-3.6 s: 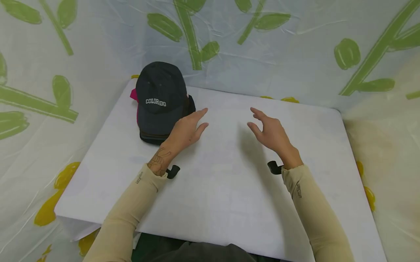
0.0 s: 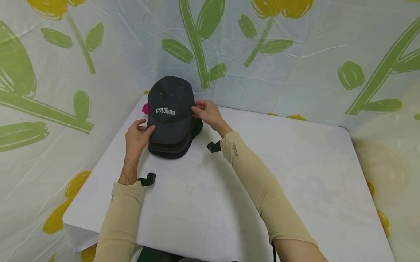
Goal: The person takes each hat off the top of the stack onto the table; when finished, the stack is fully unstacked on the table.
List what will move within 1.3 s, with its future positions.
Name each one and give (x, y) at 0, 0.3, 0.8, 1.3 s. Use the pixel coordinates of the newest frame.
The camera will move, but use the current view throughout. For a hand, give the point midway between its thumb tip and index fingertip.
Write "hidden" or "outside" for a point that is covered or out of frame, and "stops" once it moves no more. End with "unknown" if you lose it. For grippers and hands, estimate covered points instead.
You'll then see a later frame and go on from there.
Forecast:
dark gray Colorado cap: (170, 109) (170, 107) (178, 104) (193, 104)
left hand: (149, 122) (149, 121) (157, 119) (171, 119)
right hand: (193, 105) (195, 103) (204, 100) (219, 100)

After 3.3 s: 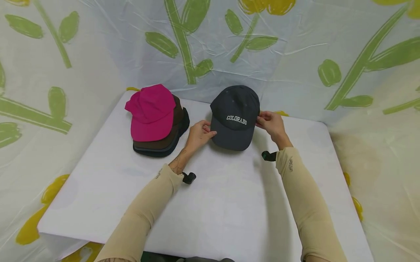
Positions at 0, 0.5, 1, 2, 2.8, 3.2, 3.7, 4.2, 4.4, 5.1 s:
dark gray Colorado cap: (235, 117) (242, 121) (249, 123) (256, 127) (256, 130) stops
left hand: (214, 128) (222, 132) (229, 134) (239, 138) (240, 141) (241, 141) (241, 141) (242, 141) (241, 141) (207, 118)
right hand: (258, 116) (265, 120) (271, 122) (280, 127) (280, 131) (281, 132) (282, 131) (281, 133) (281, 133) (260, 107)

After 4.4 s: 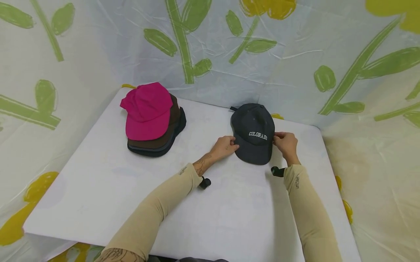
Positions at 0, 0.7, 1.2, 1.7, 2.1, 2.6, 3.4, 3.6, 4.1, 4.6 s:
left hand: (238, 142) (205, 118) (186, 112) (159, 107) (139, 108) (130, 117) (127, 121) (127, 120) (126, 118) (131, 113)
right hand: (277, 135) (258, 109) (235, 105) (215, 107) (201, 109) (191, 111) (177, 114) (176, 114) (171, 111) (179, 107)

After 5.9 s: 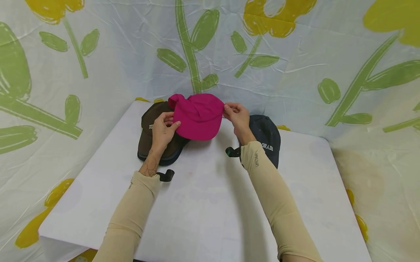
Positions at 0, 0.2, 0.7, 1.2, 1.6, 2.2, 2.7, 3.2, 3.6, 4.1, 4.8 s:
magenta cap: (198, 116) (203, 117) (213, 122) (219, 126) (220, 131) (218, 135) stops
left hand: (178, 117) (182, 118) (193, 121) (200, 126) (201, 131) (201, 135) (202, 138) (203, 137) (201, 133) (187, 121) (157, 114)
right hand: (226, 105) (231, 105) (239, 108) (245, 113) (243, 120) (240, 125) (239, 128) (240, 130) (239, 123) (230, 119) (203, 115)

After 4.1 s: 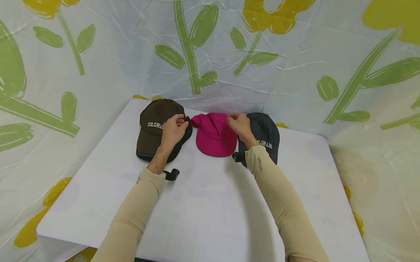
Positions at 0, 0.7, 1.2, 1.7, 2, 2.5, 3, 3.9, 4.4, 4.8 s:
brown Colorado cap: (159, 127) (159, 127) (159, 127) (157, 128) (158, 128) (157, 127) (159, 126) (164, 120) (174, 116) (188, 112)
left hand: (186, 119) (156, 111) (142, 121) (139, 126) (138, 127) (138, 126) (139, 124) (146, 118) (156, 115) (168, 114)
right hand: (229, 117) (202, 113) (188, 116) (185, 119) (185, 119) (185, 118) (186, 116) (192, 108) (201, 104) (215, 101)

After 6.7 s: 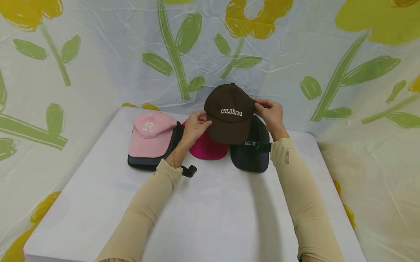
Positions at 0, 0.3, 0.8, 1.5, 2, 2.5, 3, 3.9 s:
brown Colorado cap: (229, 113) (236, 113) (248, 115) (267, 119) (279, 123) (291, 127) (296, 132) (300, 140)
left hand: (209, 117) (216, 118) (229, 119) (249, 124) (261, 128) (273, 132) (279, 138) (285, 146)
right hand: (256, 102) (263, 103) (276, 105) (296, 108) (309, 112) (319, 116) (324, 121) (328, 131)

